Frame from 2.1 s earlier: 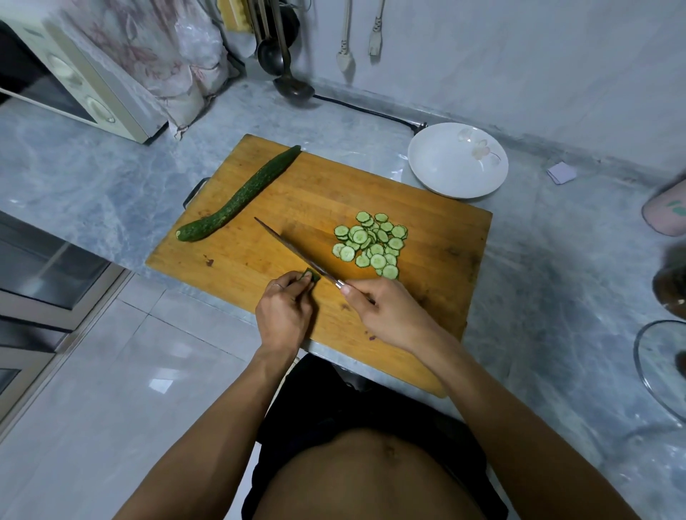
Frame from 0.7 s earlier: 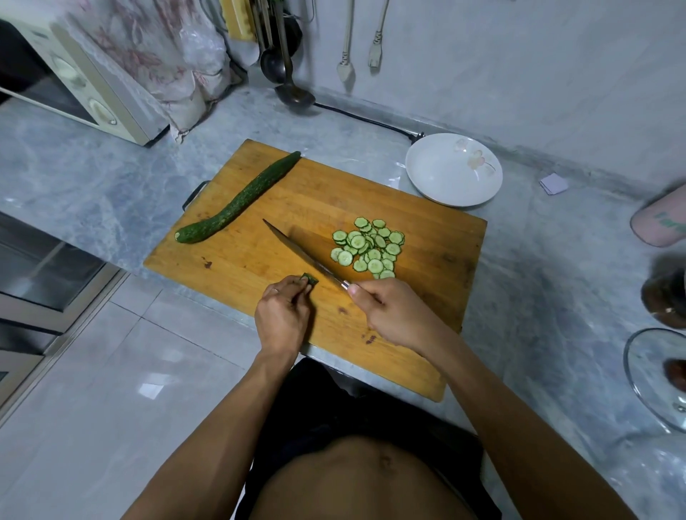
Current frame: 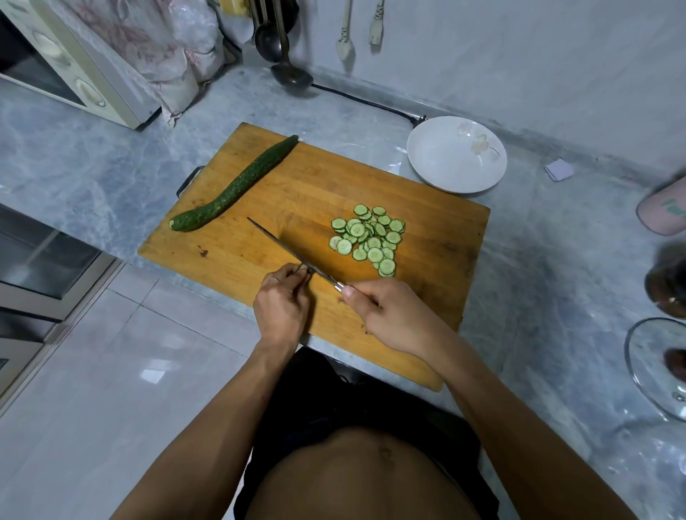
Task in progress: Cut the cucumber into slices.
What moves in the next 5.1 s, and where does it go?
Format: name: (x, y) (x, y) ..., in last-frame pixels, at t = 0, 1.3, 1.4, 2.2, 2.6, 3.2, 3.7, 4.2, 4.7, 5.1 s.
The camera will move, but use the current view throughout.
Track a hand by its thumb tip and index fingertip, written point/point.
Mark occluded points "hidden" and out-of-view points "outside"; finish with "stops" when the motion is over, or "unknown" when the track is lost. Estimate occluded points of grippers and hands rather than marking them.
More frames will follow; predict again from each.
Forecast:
cleaver with striped blade: (302, 261) (296, 259) (295, 259) (301, 260) (299, 266) (294, 258) (344, 260) (362, 271) (366, 275) (378, 270)
left hand: (300, 283)/(306, 273) (301, 284)/(304, 275) (301, 285)/(304, 276) (302, 284)/(304, 275) (298, 287)/(303, 277) (300, 284)/(303, 274) (292, 265)/(298, 254) (364, 255)/(367, 236) (404, 255)/(391, 227) (368, 215)/(370, 208)
right hand: (342, 285)/(360, 320) (335, 287)/(353, 319) (330, 287)/(338, 316) (347, 288)/(357, 315) (342, 296)/(360, 325) (331, 285)/(340, 305) (378, 295)/(397, 281) (383, 303)/(410, 292) (389, 308)/(413, 292) (400, 307)/(422, 298)

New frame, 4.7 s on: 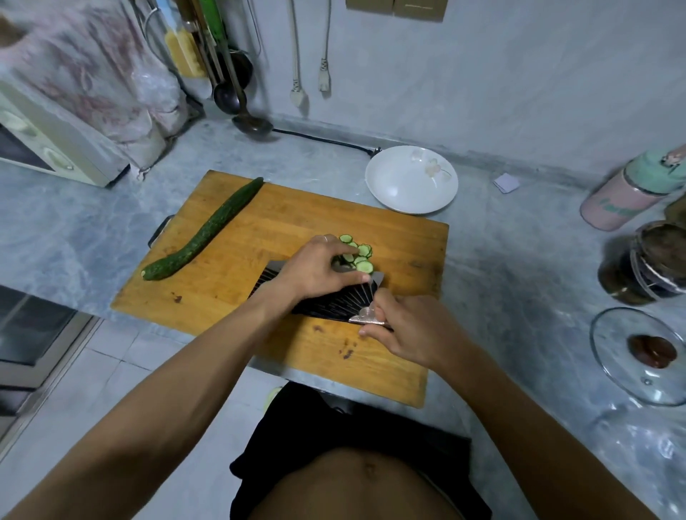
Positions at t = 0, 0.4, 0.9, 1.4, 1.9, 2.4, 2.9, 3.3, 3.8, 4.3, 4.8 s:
cleaver with striped blade: (334, 300) (344, 295) (312, 274) (273, 305) (268, 305) (267, 299) (303, 293) (323, 308) (384, 262) (416, 284) (404, 284)
short cucumber stub: hidden hidden (275, 308) (275, 310) (275, 306) (275, 307) (267, 313) (271, 312) (275, 310) (315, 302) (310, 299)
left hand: (369, 277)/(356, 253) (330, 244)/(331, 237) (261, 313)/(266, 303) (272, 317)/(273, 311) (271, 320)/(272, 313) (272, 317)/(272, 311) (242, 296)/(245, 286) (290, 283)/(315, 270) (281, 311)/(278, 289) (324, 303)/(328, 288) (321, 302)/(315, 283)
right hand: (359, 330)/(380, 311) (369, 327)/(390, 316) (350, 310)/(345, 297) (317, 332)/(311, 335) (309, 332)/(310, 358) (300, 321)/(303, 326) (336, 329)/(336, 303) (342, 340)/(341, 313) (397, 304)/(395, 305) (424, 313)/(414, 324) (406, 324)/(420, 331)

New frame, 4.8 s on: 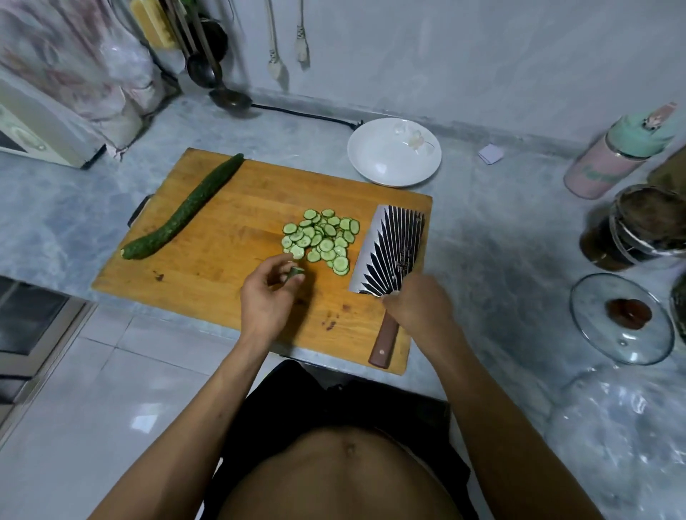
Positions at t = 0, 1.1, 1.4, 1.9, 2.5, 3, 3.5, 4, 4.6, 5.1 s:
cleaver with striped blade: (387, 257) (387, 257) (387, 257) (387, 257) (387, 257) (380, 257) (291, 213) (239, 225) (226, 207) (225, 211)
long whole cucumber: (188, 209) (188, 209) (188, 209) (181, 214) (214, 220) (256, 248) (168, 261) (121, 256) (146, 229) (128, 234)
short cucumber stub: (292, 272) (193, 152) (199, 161) (209, 174) stops
left hand: (301, 275)/(295, 256) (180, 156)/(190, 154) (179, 159)/(183, 138) (201, 196)/(207, 181) (230, 228)/(258, 207) (279, 262)/(296, 242) (196, 261)/(203, 244) (184, 247)/(185, 227) (111, 189)/(127, 198) (111, 231)/(111, 259)
right hand: (388, 295)/(401, 300) (222, 180)/(229, 188) (218, 195)/(226, 205) (218, 202)/(219, 208) (315, 240)/(318, 249) (371, 298)/(384, 306) (293, 260)/(293, 264) (243, 264)/(252, 265) (225, 244)/(228, 247) (224, 244)/(226, 249)

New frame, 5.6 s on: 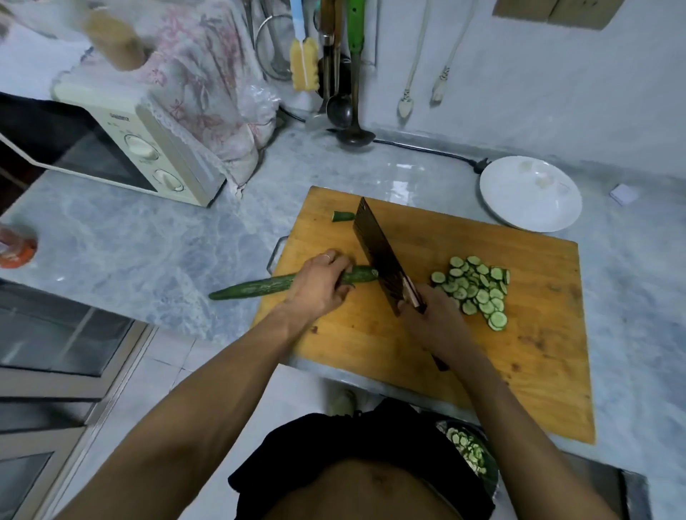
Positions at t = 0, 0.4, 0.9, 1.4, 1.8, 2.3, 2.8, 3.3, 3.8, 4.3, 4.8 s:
cleaver with striped blade: (386, 261) (374, 269) (347, 264) (346, 265) (339, 259) (359, 250) (411, 240) (408, 236) (400, 248) (407, 290) (479, 298)
long whole cucumber: (288, 282) (274, 314) (271, 318) (277, 318) (279, 317) (280, 318) (304, 293) (327, 270) (334, 267) (291, 333) (342, 341)
small round cucumber tip: hidden hidden hidden hidden hidden (365, 257) (363, 255) (349, 238) (336, 223) stops
left hand: (350, 291)/(348, 268) (320, 289)/(325, 267) (333, 284)/(335, 271) (333, 278)/(332, 272) (332, 282)/(334, 275) (335, 279)/(334, 267) (363, 255)/(367, 245) (345, 229)/(355, 212) (329, 254)/(330, 247) (341, 299)/(350, 283) (378, 318)/(396, 306)
right hand: (401, 300)/(404, 304) (396, 313)/(392, 305) (372, 296)/(378, 319) (372, 298)/(363, 315) (361, 288)/(370, 316) (387, 283)/(393, 307) (435, 269)/(434, 299) (432, 265)/(433, 293) (423, 274)/(421, 299) (434, 314)/(435, 343) (511, 321)/(513, 353)

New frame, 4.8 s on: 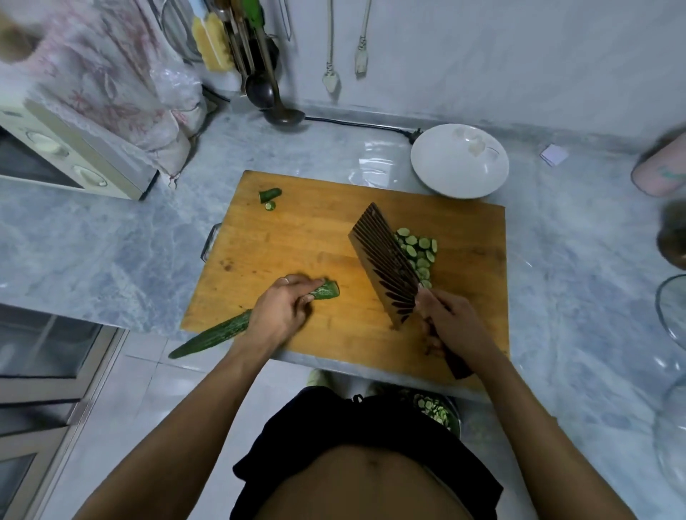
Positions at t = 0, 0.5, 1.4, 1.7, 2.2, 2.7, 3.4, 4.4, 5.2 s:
cleaver with striped blade: (390, 268) (409, 262) (398, 270) (394, 286) (390, 288) (389, 286) (379, 273) (390, 284) (376, 271)
long whole cucumber: (248, 321) (298, 312) (316, 338) (321, 346) (324, 346) (326, 346) (325, 343) (325, 346) (321, 346)
left hand: (305, 296)/(322, 283) (348, 290)/(353, 274) (365, 290)/(358, 278) (361, 289)/(358, 279) stops
right hand: (418, 288)/(422, 317) (436, 280)/(439, 305) (422, 301)/(434, 327) (425, 323)/(433, 345) (427, 324)/(421, 328) (425, 321)/(420, 330) (403, 304)/(411, 324) (423, 319)/(424, 341) (405, 304)/(413, 324)

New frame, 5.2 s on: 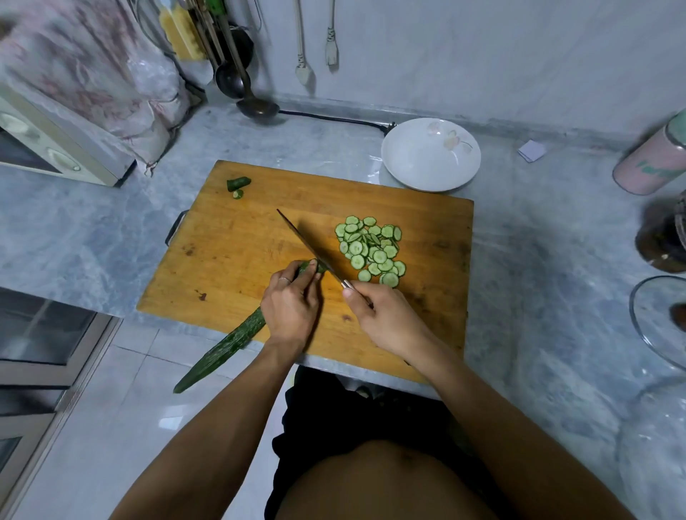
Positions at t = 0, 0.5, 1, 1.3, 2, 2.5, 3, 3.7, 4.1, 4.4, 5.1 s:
cleaver with striped blade: (317, 254) (318, 264) (315, 262) (311, 257) (313, 261) (312, 267) (306, 257) (316, 264) (313, 266) (311, 262) (308, 257)
right hand: (346, 288)/(354, 310) (349, 302)/(356, 325) (345, 299)/(352, 324) (335, 293)/(342, 315) (345, 298)/(346, 319) (341, 307)/(348, 332) (333, 296)/(342, 316) (347, 303)/(350, 321) (343, 309)/(348, 326) (339, 300)/(344, 321) (337, 294)/(338, 311)

